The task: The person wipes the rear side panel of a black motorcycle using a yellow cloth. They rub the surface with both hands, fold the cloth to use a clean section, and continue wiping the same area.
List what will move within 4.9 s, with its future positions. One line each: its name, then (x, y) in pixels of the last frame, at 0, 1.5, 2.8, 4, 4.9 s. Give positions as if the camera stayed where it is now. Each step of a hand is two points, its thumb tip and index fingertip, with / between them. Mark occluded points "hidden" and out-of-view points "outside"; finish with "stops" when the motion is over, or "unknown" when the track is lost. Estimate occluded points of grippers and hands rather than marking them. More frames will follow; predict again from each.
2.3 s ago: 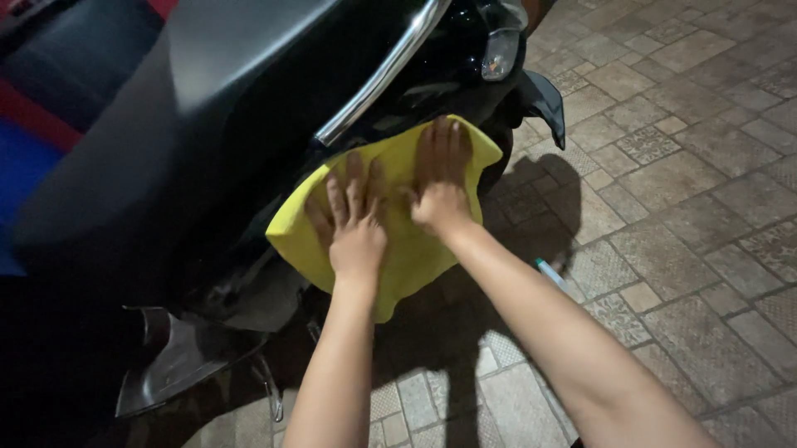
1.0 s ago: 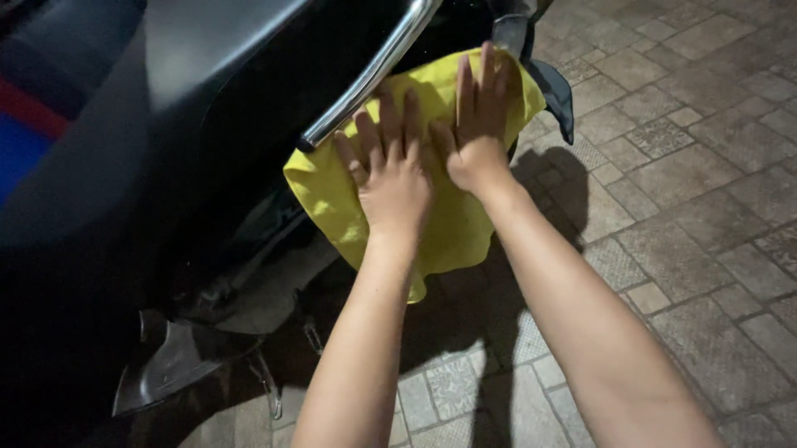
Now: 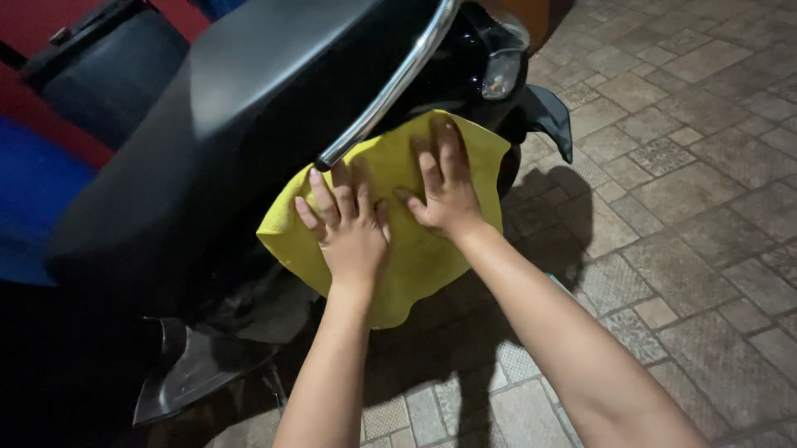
yellow cloth: (394, 219) (398, 197) (399, 236) (400, 206) (412, 222)
left hand: (385, 202)/(360, 161) (383, 180)/(358, 148) (386, 228)/(376, 193) (391, 197)/(371, 171) (401, 212)/(393, 177)
right hand: (395, 192)/(413, 139) (387, 151)/(407, 102) (397, 203)/(431, 145) (396, 165)/(409, 112) (415, 183)/(447, 135)

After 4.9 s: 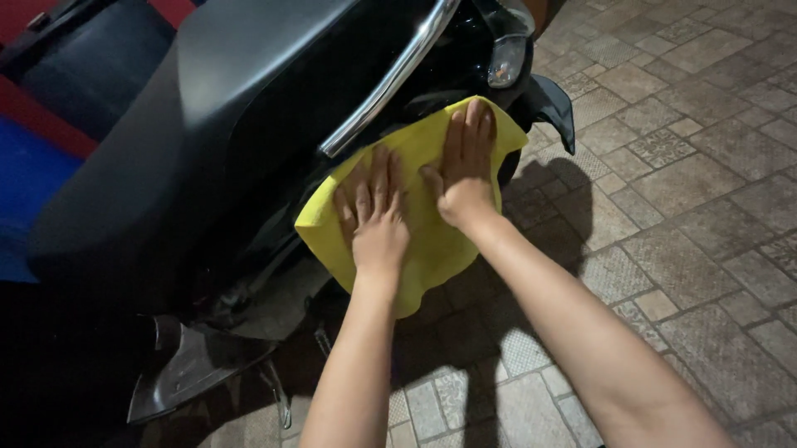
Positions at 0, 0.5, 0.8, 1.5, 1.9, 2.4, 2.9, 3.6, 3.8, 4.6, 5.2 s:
yellow cloth: (413, 207) (392, 218) (369, 233) (313, 258) (307, 262) (294, 244) (344, 216) (286, 259) (281, 255) (324, 224) (315, 258)
left hand: (402, 195)/(395, 156) (376, 211)/(361, 179) (350, 225)/(329, 193) (296, 251)/(260, 230) (290, 261)/(239, 237) (272, 245)/(214, 214) (333, 206)/(290, 176) (262, 258)/(205, 241) (250, 252)/(194, 232) (314, 207)/(284, 177) (306, 240)/(268, 226)
right hand: (417, 164)/(454, 114) (383, 194)/(421, 131) (365, 212)/(388, 149) (312, 238)/(311, 178) (304, 245)/(287, 191) (283, 219)/(258, 168) (366, 181)/(348, 126) (287, 231)/(255, 193) (265, 232)/(236, 189) (338, 192)/(330, 136) (323, 232)/(312, 185)

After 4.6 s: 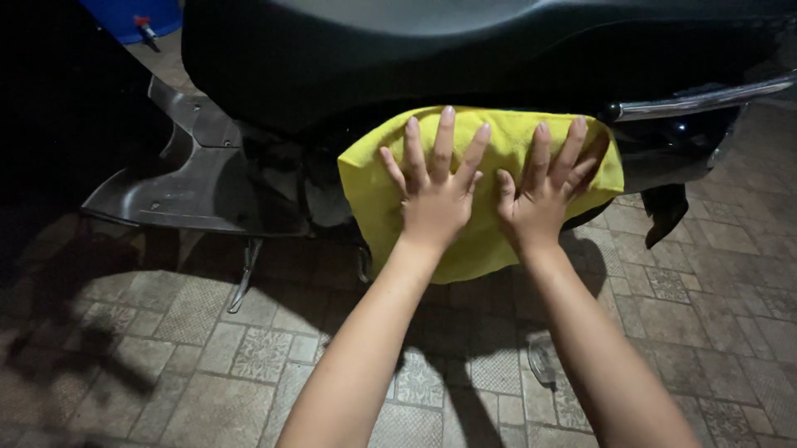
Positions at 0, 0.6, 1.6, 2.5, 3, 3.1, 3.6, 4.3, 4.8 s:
yellow cloth: (476, 187) (431, 209) (481, 184) (423, 193) (433, 187) (427, 186) (425, 192) (475, 180) (439, 206)
left hand: (482, 168)/(490, 130) (428, 189)/(423, 157) (486, 168)/(487, 120) (411, 177)/(397, 134) (414, 167)/(393, 121) (414, 165)/(387, 119) (415, 186)/(386, 138) (466, 178)/(455, 128) (424, 203)/(413, 163)
right hand: (500, 169)/(539, 124) (450, 192)/(480, 150) (494, 166)/(536, 116) (434, 170)/(463, 125) (442, 172)/(462, 129) (446, 174)/(459, 134) (427, 190)/(450, 143) (502, 176)/(541, 128) (450, 210)/(475, 163)

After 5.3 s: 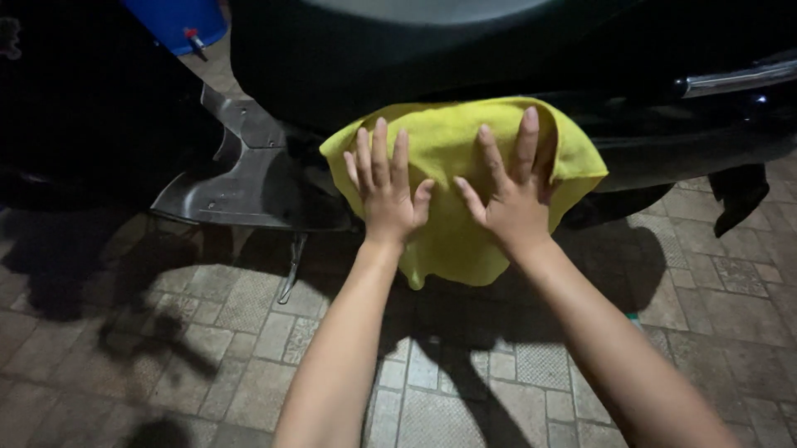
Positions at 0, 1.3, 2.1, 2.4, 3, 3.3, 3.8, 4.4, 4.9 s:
yellow cloth: (453, 184) (521, 185) (465, 186) (494, 178) (490, 210) (450, 211) (444, 189) (495, 182) (494, 214)
left hand: (434, 184)/(405, 131) (516, 166)/(501, 118) (447, 165)/(432, 119) (489, 157)/(469, 115) (495, 197)/(480, 160) (446, 201)/(415, 163) (421, 169)/(391, 125) (493, 164)/(463, 119) (495, 199)/(488, 164)
right hand: (460, 178)/(480, 130) (552, 167)/(578, 123) (463, 163)/(470, 117) (500, 162)/(520, 112) (500, 193)/(532, 153) (455, 201)/(471, 161) (441, 169)/(447, 123) (505, 162)/(526, 115) (505, 197)/(535, 159)

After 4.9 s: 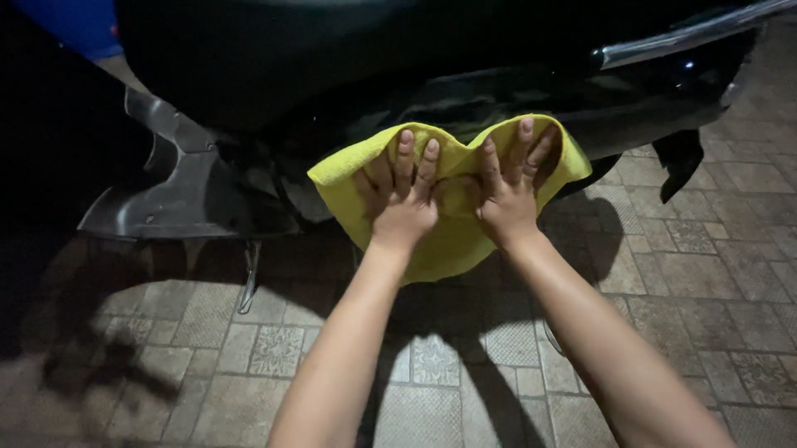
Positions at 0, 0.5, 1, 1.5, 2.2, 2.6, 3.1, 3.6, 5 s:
yellow cloth: (451, 194) (416, 202) (415, 181) (473, 167) (417, 175) (435, 169) (460, 165) (499, 166) (563, 162)
left hand: (450, 179)/(437, 143) (409, 186)/(383, 150) (392, 167)/(363, 123) (447, 150)/(441, 106) (380, 165)/(356, 118) (395, 151)/(369, 104) (433, 154)/(424, 102) (484, 152)/(477, 100) (567, 142)/(578, 99)
right hand: (461, 177)/(485, 135) (423, 182)/(436, 142) (433, 157)/(443, 110) (493, 144)/(552, 86) (424, 156)/(471, 89) (452, 148)/(494, 85) (487, 149)/(535, 90) (520, 146)/(573, 83) (590, 120)/(633, 76)

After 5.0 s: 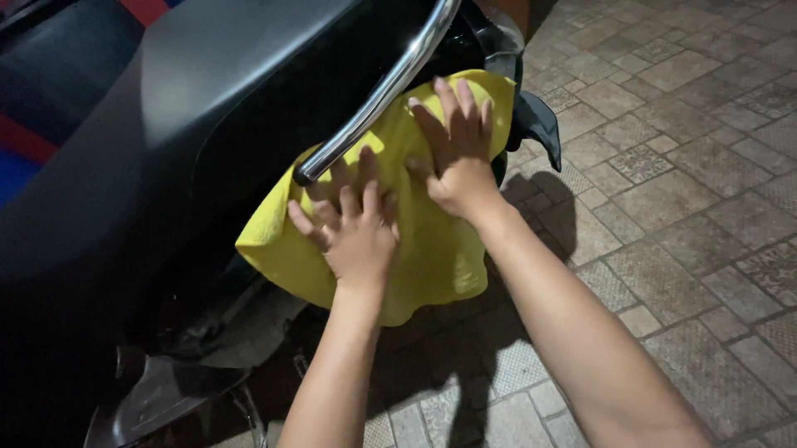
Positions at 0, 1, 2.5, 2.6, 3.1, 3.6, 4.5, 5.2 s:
yellow cloth: (396, 207) (383, 227) (380, 263) (362, 269) (315, 293) (290, 314) (247, 317) (280, 283)
left hand: (387, 189)/(365, 153) (381, 207)/(365, 170) (366, 250)/(352, 217) (350, 260)/(331, 228) (298, 290)/(281, 266) (267, 312)/(249, 292) (222, 313)/(173, 301) (283, 269)/(219, 261)
right hand: (405, 153)/(413, 101) (390, 189)/(428, 129) (383, 223)/(415, 165) (362, 243)/(393, 179) (330, 270)/(338, 218) (318, 280)/(309, 229) (244, 300)/(215, 254) (276, 271)/(259, 218)

